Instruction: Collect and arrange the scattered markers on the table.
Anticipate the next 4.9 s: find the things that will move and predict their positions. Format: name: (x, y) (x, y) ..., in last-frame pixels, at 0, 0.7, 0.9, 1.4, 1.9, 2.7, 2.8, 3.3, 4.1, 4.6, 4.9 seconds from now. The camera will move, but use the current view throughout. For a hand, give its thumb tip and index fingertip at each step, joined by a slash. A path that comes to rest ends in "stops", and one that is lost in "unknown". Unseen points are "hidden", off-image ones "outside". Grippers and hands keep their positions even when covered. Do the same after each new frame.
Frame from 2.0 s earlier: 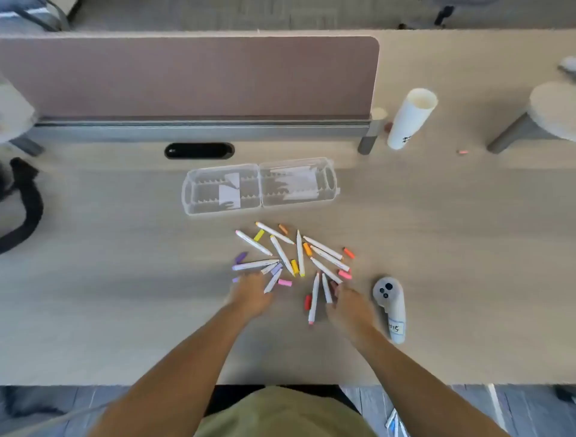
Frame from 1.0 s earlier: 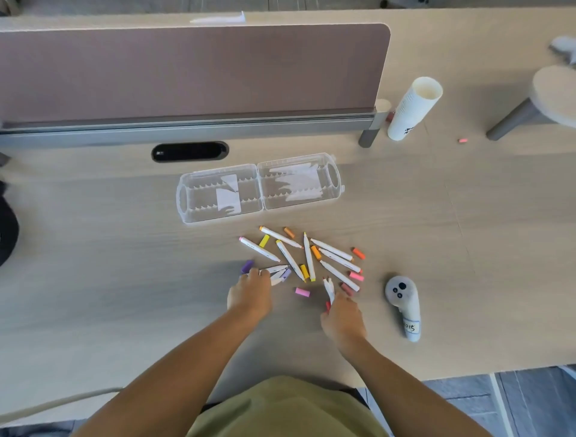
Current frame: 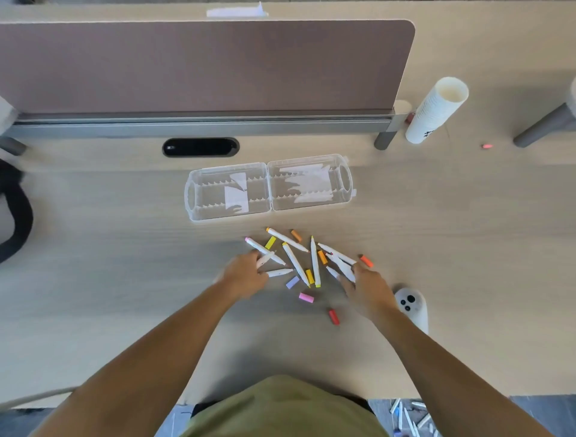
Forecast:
bunch of white markers with purple and yellow ends: (270, 266) (273, 258) (263, 243) (272, 252) (279, 256) (294, 234) (293, 234) (291, 233) (290, 251) (304, 266) (306, 261)
bunch of white markers with red and pink ends: (344, 268) (348, 270) (364, 256) (353, 255) (340, 265) (344, 248) (340, 250) (353, 249) (322, 254) (351, 266) (360, 276)
left hand: (260, 271)/(258, 268) (270, 268)/(266, 269) (261, 246)/(260, 247) (257, 252)/(266, 244) (259, 253)/(265, 250) (278, 232)/(289, 225) (273, 232)/(288, 223) (280, 238)/(280, 228) (272, 252)/(287, 246) (283, 255)/(296, 252) (288, 268)/(293, 254)
right hand: (340, 273)/(353, 278) (350, 285)/(351, 278) (366, 267)/(361, 262) (355, 266)/(360, 266) (349, 279)/(353, 270) (352, 256)/(352, 246) (352, 258)/(353, 247) (349, 264)/(352, 262) (319, 267)/(327, 263) (342, 272)/(348, 273) (350, 277)/(354, 284)

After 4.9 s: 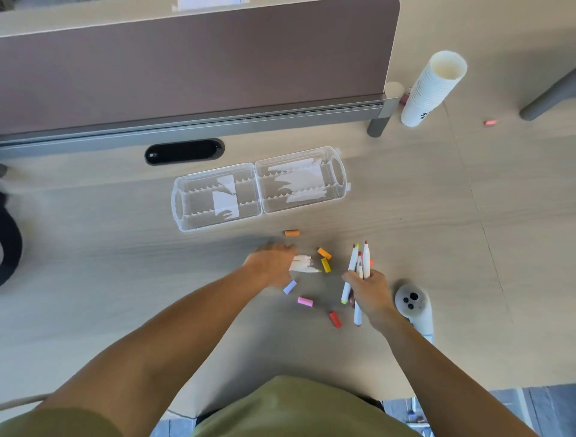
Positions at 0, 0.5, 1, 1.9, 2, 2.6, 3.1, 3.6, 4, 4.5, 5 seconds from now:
bunch of white markers with purple and yellow ends: (301, 264) (259, 280) (235, 288) (223, 322) (219, 319) (216, 317) (233, 294) (247, 274) (242, 277) (276, 281) (245, 282)
bunch of white markers with red and pink ends: (358, 278) (335, 282) (311, 280) (254, 329) (260, 323) (292, 319) (347, 296) (307, 292) (305, 254) (369, 291) (335, 263)
group of colorful marker caps: (318, 277) (318, 277) (318, 277) (318, 277) (318, 277) (318, 277) (318, 277) (312, 265) (285, 253) (307, 252) (304, 252)
left hand: (283, 273)/(288, 257) (265, 298)/(265, 292) (259, 287)/(245, 303) (231, 320)/(227, 323) (230, 318)/(222, 322) (229, 323)/(216, 338) (249, 309)/(256, 291) (265, 287)/(261, 285) (263, 289)/(256, 288) (292, 292)/(291, 293) (263, 291)/(257, 294)
right hand: (347, 279)/(352, 287) (323, 286)/(321, 282) (294, 284)/(300, 290) (249, 318)/(228, 332) (254, 315)/(241, 330) (279, 316)/(281, 326) (328, 301)/(327, 304) (291, 304)/(287, 299) (288, 261)/(284, 261) (353, 300)/(348, 301) (321, 277)/(316, 278)

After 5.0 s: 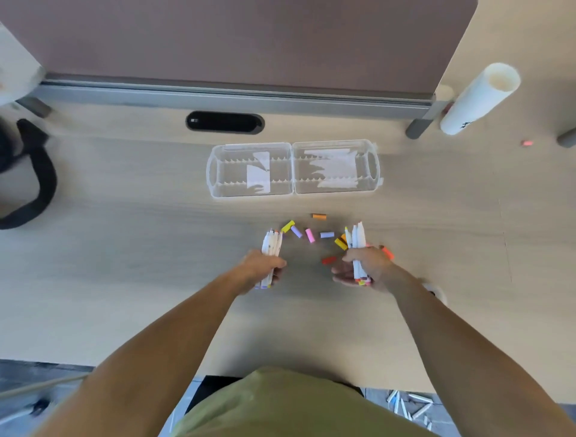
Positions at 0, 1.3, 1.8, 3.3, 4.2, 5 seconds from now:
bunch of white markers with purple and yellow ends: (269, 254) (265, 268) (265, 269) (264, 270) (259, 284) (259, 284)
bunch of white markers with red and pink ends: (358, 251) (295, 273) (292, 277) (291, 278) (293, 282) (293, 282)
group of colorful marker caps: (328, 237) (327, 238) (327, 238) (327, 238) (322, 233) (284, 217)
left hand: (286, 266)/(279, 268) (261, 279)/(251, 279) (254, 277)/(244, 280) (266, 310)/(269, 280) (284, 236)/(296, 220) (269, 217)/(266, 207)
right hand: (343, 262)/(337, 262) (289, 280)/(297, 279) (295, 282)/(306, 277) (288, 303)/(289, 279) (333, 254)/(350, 229) (281, 233)/(296, 206)

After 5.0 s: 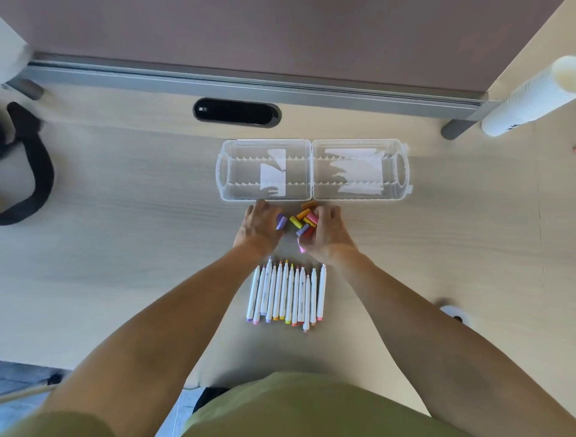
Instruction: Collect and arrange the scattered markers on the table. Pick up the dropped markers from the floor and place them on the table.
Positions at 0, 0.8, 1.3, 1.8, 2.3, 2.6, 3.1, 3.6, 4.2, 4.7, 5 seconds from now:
left hand: (284, 225)/(280, 213) (274, 266)/(247, 253) (266, 279)/(243, 284) (250, 286)/(239, 301) (250, 332)/(235, 349) (338, 426)/outside outside outside outside outside (397, 431)/(398, 425)
right hand: (296, 243)/(313, 213) (303, 256)/(317, 258) (301, 288)/(320, 287) (310, 286)/(322, 295) (315, 318)/(321, 347) (370, 408)/outside outside outside outside outside outside

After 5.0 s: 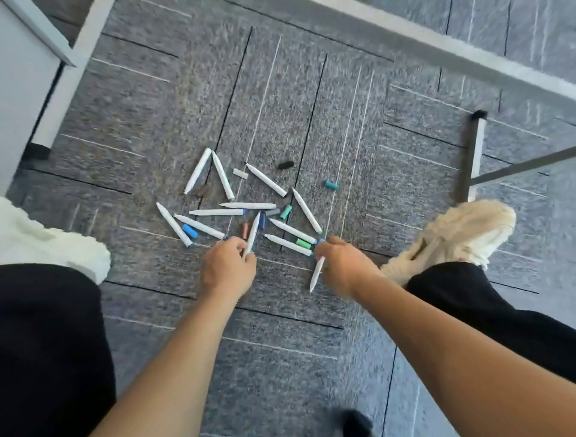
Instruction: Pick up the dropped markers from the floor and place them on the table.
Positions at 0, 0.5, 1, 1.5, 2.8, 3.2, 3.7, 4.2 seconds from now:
bunch of white markers with blue and dark tips: (216, 214) (235, 228) (202, 232) (200, 216) (164, 198) (178, 182) (208, 200) (169, 163)
bunch of white markers with green and teal tips: (292, 230) (311, 265) (284, 243) (287, 223) (328, 191) (313, 199) (294, 169) (242, 201)
left hand: (251, 249)/(245, 243) (254, 250)/(246, 243) (215, 230)/(207, 241) (217, 225)/(215, 235) (173, 203)/(178, 212) (195, 197)/(195, 182) (227, 204)/(219, 217) (180, 181)/(179, 180)
right hand: (334, 269)/(316, 257) (323, 268)/(308, 252) (288, 252)/(294, 243) (291, 231)/(293, 233) (319, 194)/(324, 196) (303, 214)/(314, 213) (288, 186)/(286, 184) (254, 207)/(253, 196)

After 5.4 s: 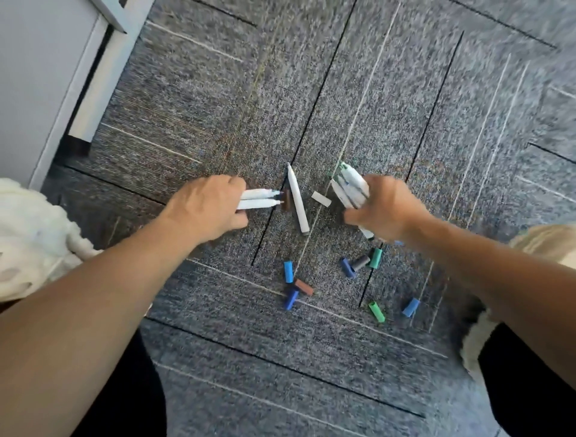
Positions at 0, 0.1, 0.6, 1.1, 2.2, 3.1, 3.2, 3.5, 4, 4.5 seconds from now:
bunch of white markers with blue and dark tips: (252, 199) (248, 191) (290, 175) (288, 157) hidden hidden hidden hidden hidden hidden
bunch of white markers with green and teal tips: (354, 192) (356, 195) (377, 171) (386, 166) hidden hidden hidden hidden hidden hidden
left hand: (247, 212)/(235, 193) (252, 205)/(232, 201) (310, 187)/(280, 185) (307, 163)/(299, 172) unknown
right hand: (347, 212)/(358, 206) (346, 208)/(358, 207) (344, 162)/(354, 168) (353, 144)/(357, 159) unknown

